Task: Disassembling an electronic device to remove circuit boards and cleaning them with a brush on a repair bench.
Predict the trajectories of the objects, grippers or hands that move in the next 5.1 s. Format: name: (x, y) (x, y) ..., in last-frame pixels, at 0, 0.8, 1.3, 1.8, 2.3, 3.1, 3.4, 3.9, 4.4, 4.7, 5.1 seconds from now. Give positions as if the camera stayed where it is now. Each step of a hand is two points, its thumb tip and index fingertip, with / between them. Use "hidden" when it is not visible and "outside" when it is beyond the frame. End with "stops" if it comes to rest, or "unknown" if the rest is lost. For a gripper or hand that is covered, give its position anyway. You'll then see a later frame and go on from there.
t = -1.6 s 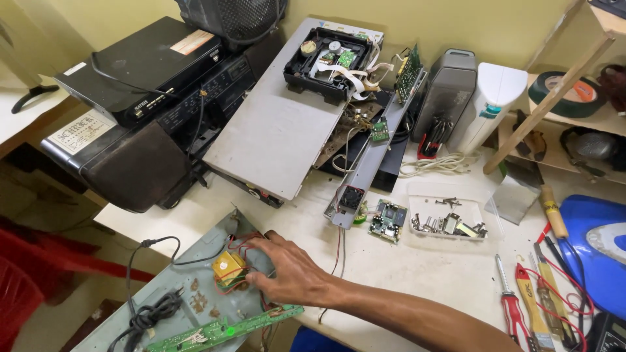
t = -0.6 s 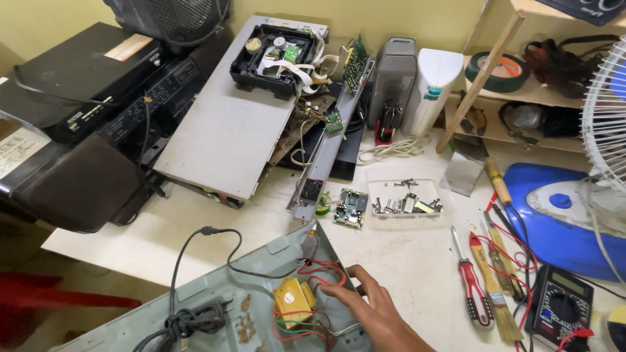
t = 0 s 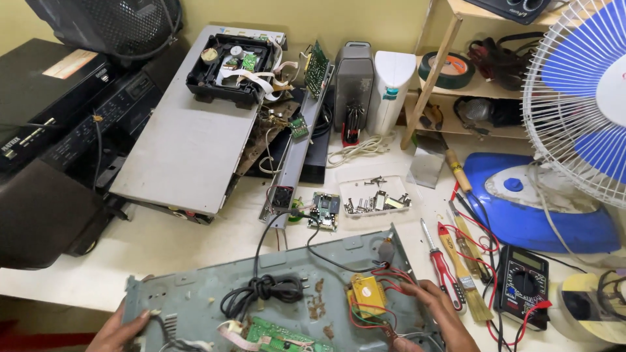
gray metal chassis with transformer: (284, 308) (314, 298) (314, 280) (316, 272) (319, 271) stops
clear plastic tray of screws: (375, 197) (375, 197) (375, 197) (375, 197) (375, 197) (375, 197) (371, 183) (375, 184) (380, 178) (372, 179) (379, 174)
left hand: (144, 307)/(149, 283) (208, 256)/(215, 245) (211, 238)/(210, 224) (213, 233)/(219, 226) (216, 234)/(218, 227) (223, 239)/(219, 233) (225, 251)/(201, 242) (219, 257)/(215, 233) stops
right hand: (397, 340)/(401, 288) (419, 329)/(426, 292) (417, 304)/(425, 271) (407, 293)/(418, 265) (406, 289)/(420, 260) (403, 255)/(405, 230) (388, 205)/(387, 190) (397, 203)/(401, 202) (404, 203)/(408, 197) (363, 182)/(362, 175) (318, 187)/(327, 186)

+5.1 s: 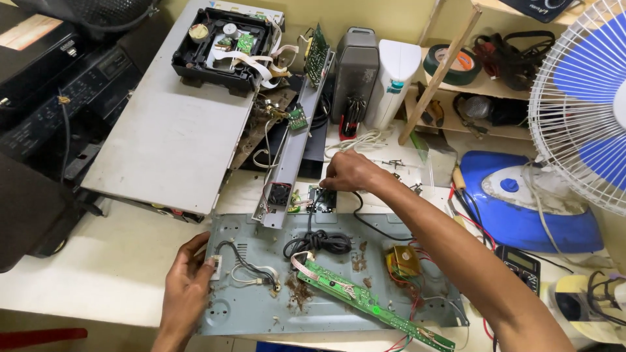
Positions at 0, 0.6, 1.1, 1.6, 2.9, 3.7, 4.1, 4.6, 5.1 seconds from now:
gray metal chassis with transformer: (326, 274) (324, 276) (325, 277) (327, 276) (337, 262) stops
small square circuit board: (322, 200) (324, 202) (326, 184) (350, 152) (367, 166) (372, 171) stops
long green circuit board: (369, 302) (369, 302) (369, 302) (369, 302) (369, 302) (382, 289) (383, 291) (452, 233) (502, 220)
bundled black power cord: (318, 242) (318, 242) (318, 242) (318, 242) (318, 242) (318, 242) (318, 242) (335, 239) (327, 220)
left hand: (214, 260)/(209, 234) (215, 265)/(205, 239) (212, 267)/(205, 241) (216, 263)/(217, 257) (229, 255)/(234, 239) (322, 271)/(309, 209) (315, 263)/(313, 204) (324, 246)/(319, 203) (317, 206)/(334, 197)
right hand: (320, 184)/(329, 182) (321, 197)/(328, 190) (332, 177)/(334, 175) (364, 144)/(366, 143) (379, 162)/(381, 160) (380, 299)/(379, 270) (374, 305)/(371, 273) (452, 266)/(457, 228) (487, 208)/(489, 200)

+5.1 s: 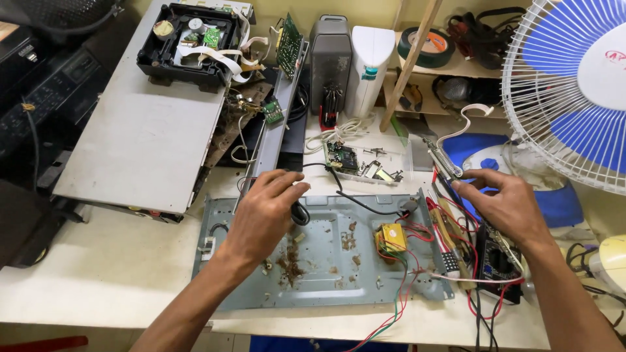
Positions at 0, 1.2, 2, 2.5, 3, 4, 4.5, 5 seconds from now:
long green circuit board: (465, 196) (454, 182) (342, 113) (283, 120) (274, 106) (275, 123) stops
bundled black power cord: (296, 208) (281, 200) stops
left hand: (289, 195)/(305, 185) (369, 269)/(381, 240) (375, 302)/(385, 304) (272, 238)/(282, 236) (242, 219)/(248, 208) (231, 225)/(230, 203) (235, 240)/(226, 219) (234, 244)/(226, 223)
right hand: (456, 185)/(461, 178) (445, 175)/(448, 171) (328, 93)/(339, 83) (281, 96)/(281, 81) (271, 89)/(276, 86) (289, 122)/(288, 109) (371, 208)/(366, 191) (479, 238)/(481, 221)

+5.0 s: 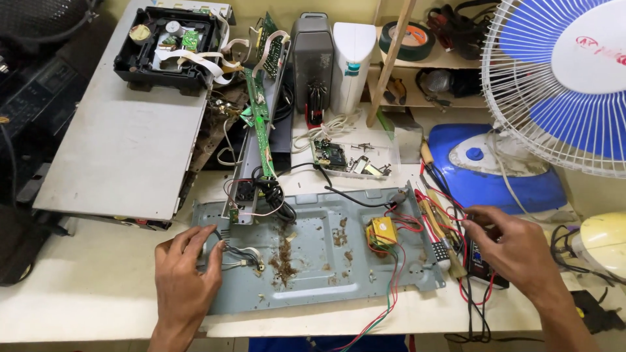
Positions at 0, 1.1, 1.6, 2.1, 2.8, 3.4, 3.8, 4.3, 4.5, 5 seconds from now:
gray metal chassis with transformer: (311, 249) (310, 251) (309, 251) (303, 256) (277, 275) (265, 272) (254, 273) stops
wooden paintbrush with red tip: (440, 233) (444, 230) (480, 229) (457, 233) (281, 245) (397, 293) (296, 265) (286, 265) (247, 312) (253, 308)
left hand: (222, 247)/(213, 226) (213, 262)/(205, 240) (195, 254)/(186, 237) (186, 267)/(183, 248) (155, 288)/(151, 272) (135, 282)/(128, 269) (124, 279)/(121, 268) (126, 275)/(127, 266) (128, 279)/(124, 269) (127, 283)/(123, 272)
right hand: (464, 226)/(466, 209) (462, 251)/(456, 226) (463, 256)/(455, 233) (419, 250)/(417, 234) (272, 251)/(265, 244) (386, 293)/(384, 284) (290, 267)/(293, 258) (279, 268)/(280, 262) (256, 308)/(250, 303) (250, 310)/(250, 300)

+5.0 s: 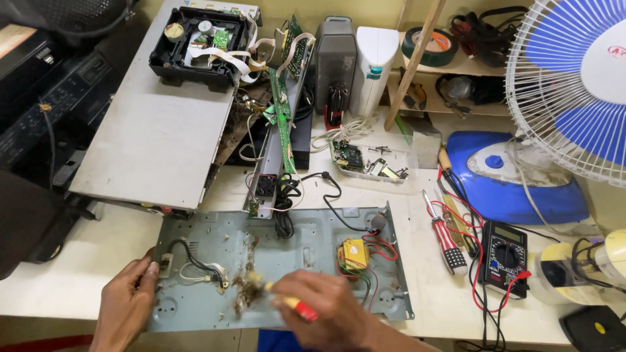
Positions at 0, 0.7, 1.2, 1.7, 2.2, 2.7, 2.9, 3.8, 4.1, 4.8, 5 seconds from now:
gray metal chassis with transformer: (279, 266) (280, 266) (280, 263) (280, 263) (284, 265) (289, 267) (296, 264) (295, 269) stops
bundled black power cord: (285, 204) (285, 204) (285, 204) (285, 204) (285, 204) (285, 204) (285, 204) (275, 183) stops
wooden paintbrush with red tip: (282, 296) (329, 278) (320, 243) (275, 280) (299, 249) (328, 240) (281, 270) (311, 248) (296, 246) (272, 253) (276, 256)
left hand: (156, 267)/(151, 257) (159, 257)/(156, 251) (166, 259)/(159, 251) (167, 257)/(163, 250) (171, 260)/(162, 251) (177, 269)/(170, 256) (179, 267)/(173, 250) (247, 220)/(271, 213) (249, 211)/(269, 209) (241, 208)/(264, 210) (243, 210)/(262, 209)
right hand: (278, 298)/(278, 289) (311, 281)/(314, 280) (318, 248)/(320, 242) (280, 279)/(276, 267) (291, 250)/(289, 236) (315, 245)/(314, 232) (281, 274)/(276, 261) (307, 256)/(307, 239) (290, 257)/(288, 241) (267, 262)/(257, 240) (271, 260)/(261, 238)

